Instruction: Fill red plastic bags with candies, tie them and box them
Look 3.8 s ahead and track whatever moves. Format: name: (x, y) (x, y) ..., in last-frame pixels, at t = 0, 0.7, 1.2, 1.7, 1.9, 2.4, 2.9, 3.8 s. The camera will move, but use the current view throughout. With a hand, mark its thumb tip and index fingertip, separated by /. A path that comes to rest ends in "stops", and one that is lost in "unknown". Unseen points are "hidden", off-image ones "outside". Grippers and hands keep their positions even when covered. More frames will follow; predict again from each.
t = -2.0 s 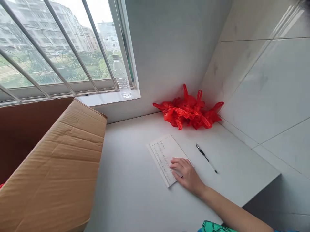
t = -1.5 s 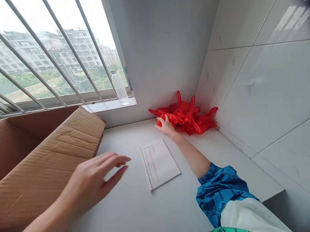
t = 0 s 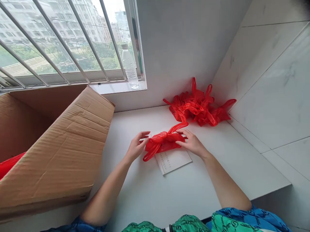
left hand: (148, 137)/(151, 134) (164, 145)/(158, 130) (162, 144)/(163, 132) (163, 145)/(164, 134) (159, 140)/(161, 134) (157, 138)/(159, 138) (156, 140)/(161, 139) (156, 137)/(158, 136)
right hand: (179, 140)/(176, 133) (168, 143)/(169, 131) (163, 143)/(164, 131) (163, 143)/(164, 132) (168, 140)/(167, 133) (172, 140)/(166, 136) (166, 149)/(164, 136) (165, 148)/(163, 135)

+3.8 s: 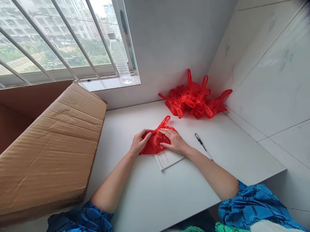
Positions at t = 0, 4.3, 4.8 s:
left hand: (151, 133)/(153, 132) (12, 148)/(26, 141) (146, 171)/(152, 168)
right hand: (161, 144)/(159, 131) (160, 150)/(161, 149) (168, 117)/(169, 111)

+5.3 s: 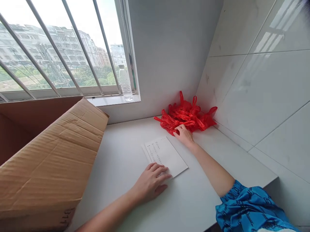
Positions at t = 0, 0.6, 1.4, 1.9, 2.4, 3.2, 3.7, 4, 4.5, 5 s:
red plastic bag of candies: (173, 125) (175, 129) (156, 153) (160, 151) (159, 151) (159, 151) (160, 150) (155, 146) stops
left hand: (166, 186)/(172, 178) (160, 170)/(163, 166) (148, 157)/(147, 151) (154, 147)/(156, 147) (154, 145)/(157, 141) (156, 149)/(157, 147) (154, 145)/(155, 146) (139, 140)/(141, 137) (139, 138)/(141, 137) (156, 150)/(161, 140)
right hand: (175, 132)/(176, 130) (180, 126)/(179, 123) (170, 152)/(169, 153) (167, 151)/(169, 149) (166, 147)/(166, 141) (163, 149)/(161, 140) (167, 145)/(163, 142) (176, 144)/(172, 139) (177, 139)/(176, 140) (165, 148)/(163, 150)

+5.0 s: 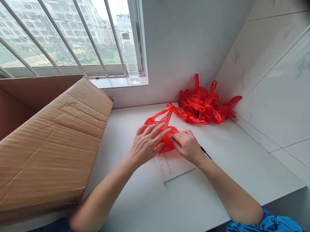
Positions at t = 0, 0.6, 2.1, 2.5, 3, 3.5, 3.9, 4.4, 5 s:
red plastic bag of candies: (162, 135) (169, 138) (166, 147) (165, 148) stops
dark red candy packet with heart: hidden hidden hidden (156, 135) (164, 140) (165, 140) (165, 140) (169, 138) (171, 138)
left hand: (162, 141)/(169, 131) (154, 146)/(149, 154) (153, 145)/(158, 141) (150, 136)/(156, 134) (159, 140)/(163, 135) (160, 142)/(163, 139) (158, 138)/(161, 138) (163, 138)/(161, 146) (155, 147)/(156, 141)
right hand: (173, 140)/(169, 141) (189, 132)/(187, 131) (182, 145)/(180, 139) (173, 143)/(168, 139) (169, 143)/(165, 136) (171, 143)/(168, 141) (170, 142)/(169, 135) (173, 137)/(170, 139) (175, 139)/(175, 136)

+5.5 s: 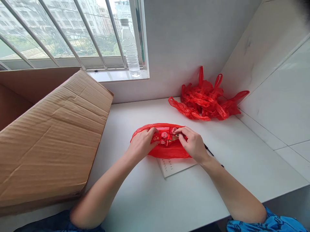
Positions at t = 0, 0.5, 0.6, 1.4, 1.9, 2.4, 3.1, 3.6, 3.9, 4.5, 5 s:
red 520 candy packet: hidden hidden hidden hidden hidden (152, 134) (169, 141) (171, 137) (170, 139) (166, 140) (167, 137)
left hand: (157, 140)/(156, 136) (158, 143)/(160, 143) (158, 145)/(160, 143) (164, 133)/(165, 135) (144, 133)/(148, 136) (150, 134)/(149, 134) (169, 139)/(167, 139) (170, 139)/(170, 137) (171, 141)/(168, 141) (169, 136)/(167, 134) (164, 133)/(160, 139)
right hand: (181, 134)/(174, 134) (174, 140)/(167, 138) (172, 142)/(167, 141) (172, 138)/(173, 144) (170, 143)/(172, 146) (170, 143)/(168, 142) (174, 136)/(174, 141) (172, 138)/(173, 140) (178, 133)/(176, 142) (173, 138)/(172, 139) (175, 135)/(174, 137)

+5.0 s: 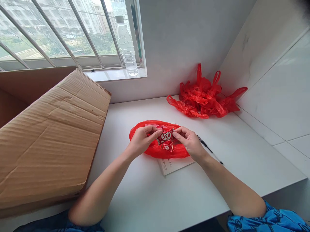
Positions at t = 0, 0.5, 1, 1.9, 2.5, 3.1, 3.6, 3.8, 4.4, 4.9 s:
left hand: (162, 131)/(159, 138) (161, 129)/(154, 139) (160, 127)/(155, 138) (159, 126)/(153, 137) (159, 125)/(154, 137) (159, 125)/(153, 137) (158, 125)/(155, 137) (158, 125)/(156, 137) (155, 123)/(156, 136) (160, 130)/(156, 136)

